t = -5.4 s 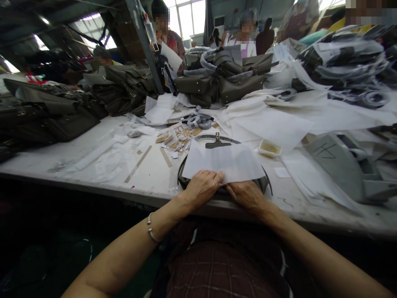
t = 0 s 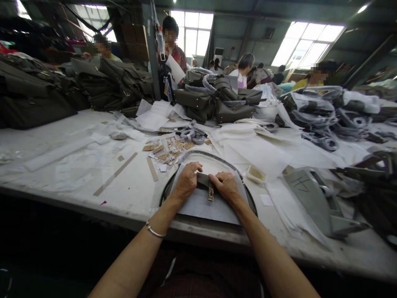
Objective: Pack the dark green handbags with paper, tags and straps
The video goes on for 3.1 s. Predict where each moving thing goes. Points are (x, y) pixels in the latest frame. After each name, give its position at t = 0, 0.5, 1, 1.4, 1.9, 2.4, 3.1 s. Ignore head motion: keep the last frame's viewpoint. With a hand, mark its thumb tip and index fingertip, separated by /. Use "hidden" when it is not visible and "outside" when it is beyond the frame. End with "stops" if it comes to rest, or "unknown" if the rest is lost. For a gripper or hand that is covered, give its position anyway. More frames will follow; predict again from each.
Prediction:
left hand: (192, 176)/(203, 174) (207, 197)/(214, 202) (209, 213)/(213, 202) (209, 217)/(215, 204) (211, 216)/(213, 206) (211, 220)/(213, 207) (211, 211)/(212, 210)
right hand: (210, 175)/(216, 187) (209, 177)/(214, 186) (209, 176)/(213, 185) (209, 177)/(213, 186) (210, 200)/(207, 198) (208, 198)/(211, 202) (210, 198)/(209, 199)

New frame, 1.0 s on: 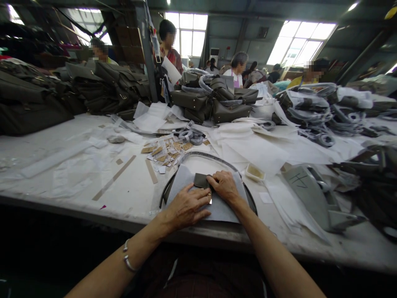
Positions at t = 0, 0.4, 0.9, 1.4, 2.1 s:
left hand: (209, 213)/(213, 201) (210, 217)/(215, 204) (211, 216)/(213, 206) (212, 219)/(213, 207) (211, 211)/(212, 210)
right hand: (209, 176)/(213, 185) (208, 177)/(213, 186) (210, 200)/(207, 198) (208, 197)/(211, 202) (210, 197)/(209, 199)

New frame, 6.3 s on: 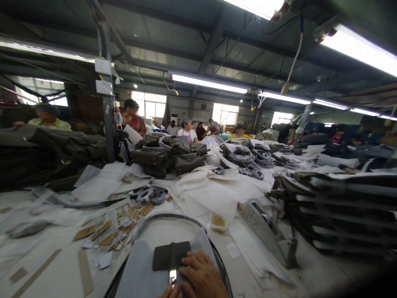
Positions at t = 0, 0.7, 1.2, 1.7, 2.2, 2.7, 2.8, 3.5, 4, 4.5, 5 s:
dark green handbag: (169, 272) (168, 282) (169, 281) (169, 278) (168, 275) (170, 277) (172, 276) (169, 278) stops
long thin white strip: hidden hidden hidden hidden hidden hidden hidden (65, 270) (69, 272) (80, 283) (81, 285)
right hand: (179, 288)/(178, 274) (184, 285)/(178, 275) (169, 280)/(163, 282) (168, 289)/(165, 281) (168, 285)/(163, 281) (171, 278)/(165, 280) (171, 278)/(164, 280) (168, 281)/(163, 282) stops

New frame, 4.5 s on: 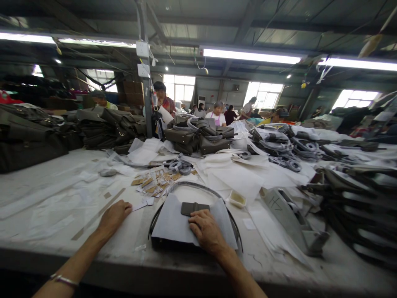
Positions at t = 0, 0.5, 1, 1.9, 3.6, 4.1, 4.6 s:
left hand: (130, 207)/(131, 211) (135, 210)/(134, 213) (130, 206)/(133, 212) (137, 210)/(136, 205) (172, 172)/(174, 169) (173, 160)/(172, 159) (178, 157)/(180, 145)

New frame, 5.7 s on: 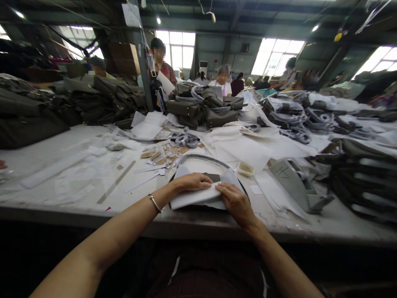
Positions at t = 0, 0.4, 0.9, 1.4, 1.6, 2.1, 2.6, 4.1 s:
white foam pad: (198, 196) (201, 196) (207, 191) (207, 190) (205, 190) stops
left hand: (213, 187)/(214, 187) (204, 203)/(215, 187) (209, 200)/(216, 186) (205, 197)/(209, 186) (203, 195)/(211, 189) (206, 203)/(210, 198) (205, 208)/(208, 200) (208, 205)/(217, 197)
right hand: (223, 192)/(214, 187) (226, 192)/(219, 187) (230, 192)/(223, 188) (233, 196)/(224, 189) (234, 198)/(223, 190) (222, 206)/(217, 193) (212, 211)/(206, 192) (274, 186)/(275, 190)

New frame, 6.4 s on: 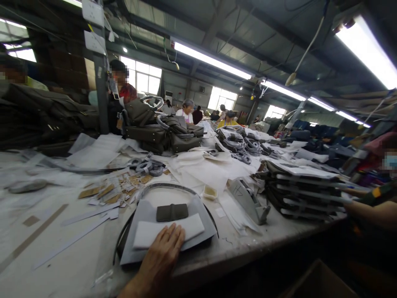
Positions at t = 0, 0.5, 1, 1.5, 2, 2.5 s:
dark green handbag: (171, 227) (170, 227) (171, 226) (175, 219) (172, 222) (172, 221)
thin white paper sheet: (169, 229) (170, 229) (171, 224) (175, 218) (172, 224) (172, 224)
white foam pad: (169, 231) (171, 230) (171, 225) (178, 220) (171, 226) (171, 228)
white-wrapped strap: hidden hidden (261, 251) (173, 244) (178, 251) (139, 268)
left hand: (171, 246)/(185, 231) (176, 243)/(187, 230) (176, 237)/(181, 234) (176, 232)/(185, 227) (181, 241)/(188, 226) (183, 241)/(188, 228)

